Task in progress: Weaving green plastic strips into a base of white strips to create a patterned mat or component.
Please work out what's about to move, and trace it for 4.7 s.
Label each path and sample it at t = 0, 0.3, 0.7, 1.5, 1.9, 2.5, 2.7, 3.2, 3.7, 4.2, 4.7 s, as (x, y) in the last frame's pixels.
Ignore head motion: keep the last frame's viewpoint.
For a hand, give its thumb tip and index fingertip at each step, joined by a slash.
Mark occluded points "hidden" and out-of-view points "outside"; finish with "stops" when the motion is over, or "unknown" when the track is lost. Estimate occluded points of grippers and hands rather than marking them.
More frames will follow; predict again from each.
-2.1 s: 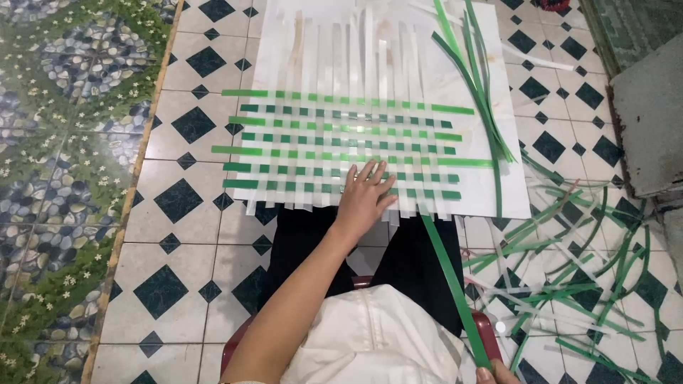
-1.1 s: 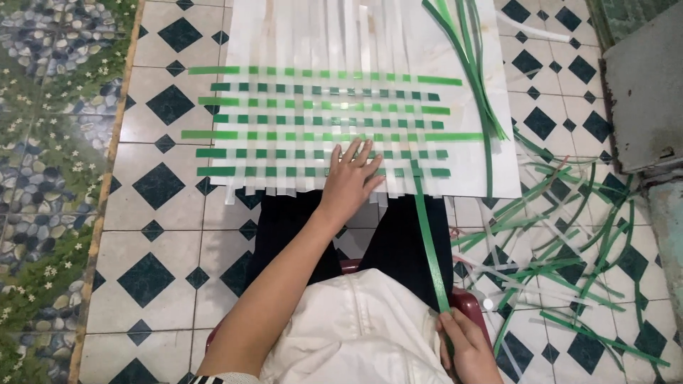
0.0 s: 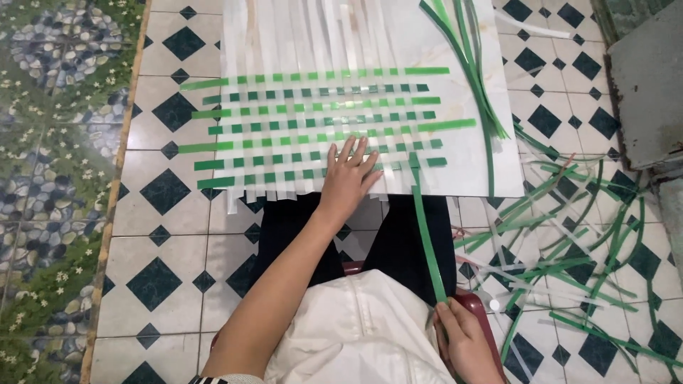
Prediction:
dark green plastic strip: (431, 259) (433, 256) (432, 226) (425, 210) (426, 213) (426, 216) (425, 215) (429, 213) (431, 216) (420, 202) (416, 199)
left hand: (381, 173)/(377, 155) (381, 173)/(378, 154) (380, 174)/(378, 152) (383, 173)/(375, 150) (420, 210)/(423, 178) (331, 185)/(396, 149) (321, 182)/(392, 142) (401, 174)/(386, 133) (397, 172)/(383, 134) stops
right hand: (438, 303)/(440, 320) (442, 303)/(440, 325) (435, 254)/(434, 276) (429, 245)/(424, 263) (430, 245)/(425, 264) (429, 245)/(424, 261) (428, 243)/(423, 261) (433, 249)/(428, 268) (442, 259)/(432, 281) (428, 242)/(414, 258) (420, 237)/(405, 253)

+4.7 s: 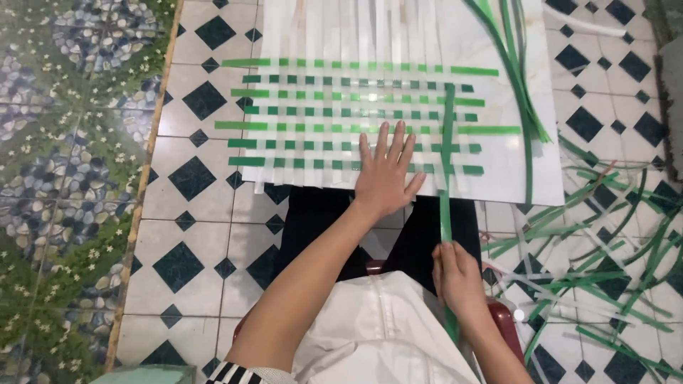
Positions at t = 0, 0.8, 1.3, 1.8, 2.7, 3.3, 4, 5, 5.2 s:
dark green plastic strip: (445, 203) (451, 210) (454, 217) (455, 221) (452, 177) (453, 168) (455, 166) (451, 180) (450, 192)
right hand: (447, 243)/(430, 258) (453, 239)/(443, 259) (458, 247)/(448, 271) (469, 302)/(446, 321) (460, 240)/(445, 259) (465, 232)/(449, 245) (460, 224)/(444, 239) (446, 252)/(434, 256) (430, 244)/(432, 261)

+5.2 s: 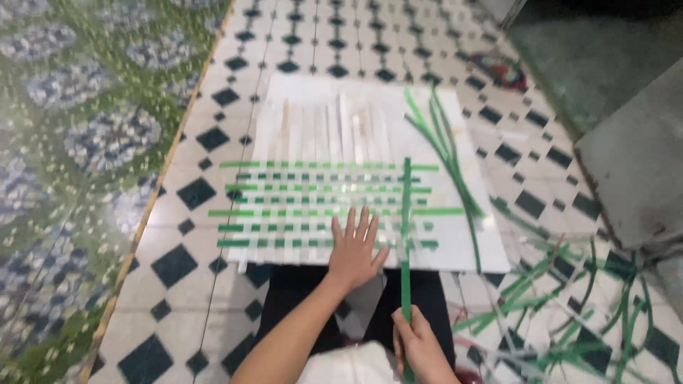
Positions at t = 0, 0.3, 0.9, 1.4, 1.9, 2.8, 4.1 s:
dark green plastic strip: (406, 261) (405, 256) (405, 244) (403, 239) (405, 244) (405, 242) (403, 232)
right hand: (394, 310)/(397, 327) (408, 311)/(397, 335) (418, 300)/(414, 319) (412, 292)/(409, 311) (410, 296)/(406, 316) (420, 321)/(420, 336) (411, 308)/(407, 325)

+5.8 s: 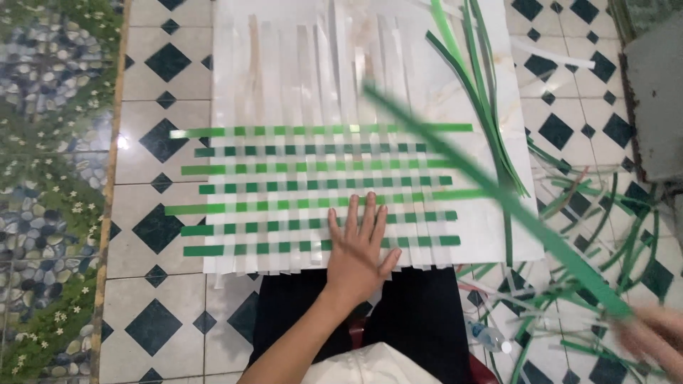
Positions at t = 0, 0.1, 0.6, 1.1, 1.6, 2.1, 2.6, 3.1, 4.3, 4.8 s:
dark green plastic strip: (512, 208) (461, 108) (335, 65) (318, 96) (335, 122) (324, 113) (323, 114) (359, 114) (330, 119) (323, 122)
left hand: (402, 249)/(386, 206) (404, 251)/(388, 205) (389, 220)/(368, 176) (292, 102)/(297, 88) (252, 114)/(273, 109) (318, 93)/(326, 96) (324, 106)/(336, 125) (334, 109)/(342, 125) (345, 134)/(354, 118) (339, 135)/(350, 128)
right hand: (595, 285)/(579, 289) (532, 231)/(521, 225) (403, 126)/(400, 107) (426, 148)/(424, 136) (436, 135)/(432, 129) (376, 135)/(366, 129) (387, 134)/(382, 120) (400, 140)/(386, 127) (371, 148)/(371, 138) (388, 140)/(385, 126)

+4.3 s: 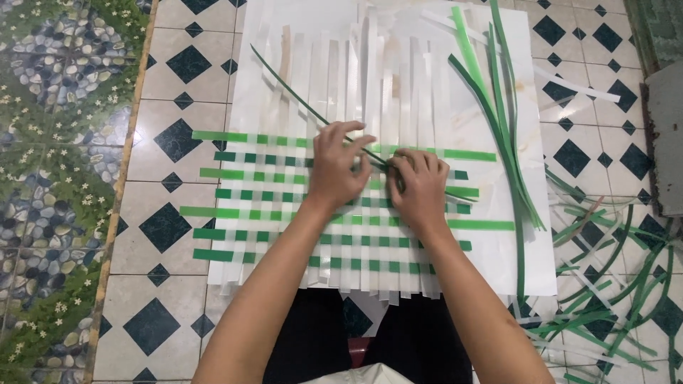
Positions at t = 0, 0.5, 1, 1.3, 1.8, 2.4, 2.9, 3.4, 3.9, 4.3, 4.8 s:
dark green plastic strip: (350, 141) (342, 142) (327, 115) (328, 125) (346, 147) (333, 144) (333, 149) (330, 148) (334, 148) (337, 148) (352, 152)
left hand: (364, 157)/(375, 143) (357, 157)/(369, 151) (374, 158)/(376, 137) (364, 144)/(351, 110) (370, 150)/(367, 141) (352, 151)/(368, 133) (380, 172)/(371, 128) (380, 167)/(369, 128) (366, 163)/(354, 127) (344, 157)/(345, 145) (315, 130)/(259, 106)
right hand: (389, 172)/(389, 162) (406, 165)/(405, 152) (413, 163)/(426, 150) (410, 168)/(426, 158) (413, 165)/(413, 159) (409, 163)/(407, 146) (385, 171)/(406, 138) (383, 168)/(407, 139) (389, 168)/(411, 137) (411, 170)/(416, 155) (429, 169)/(471, 138)

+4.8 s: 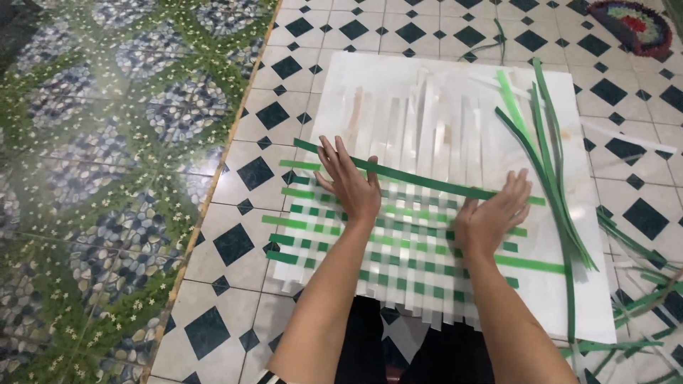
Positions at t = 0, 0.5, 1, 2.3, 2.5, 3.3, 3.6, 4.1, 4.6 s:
dark green plastic strip: (406, 177) (422, 190) (436, 221) (436, 242) (436, 243) (440, 217) (446, 222) (435, 245) (437, 203)
left hand: (377, 156)/(338, 137) (384, 160)/(330, 143) (400, 173)/(380, 144) (417, 190)/(423, 155) (418, 192)/(428, 158) (399, 174)/(385, 141) (410, 178)/(396, 143) (419, 190)/(419, 155) (395, 169)/(373, 137)
right hand: (474, 198)/(513, 172) (489, 183)/(540, 180) (460, 186)/(526, 167) (464, 200)/(489, 168) (464, 201)/(486, 168) (477, 193)/(532, 174) (480, 190)/(535, 174) (449, 198)/(489, 167) (477, 192)/(535, 174)

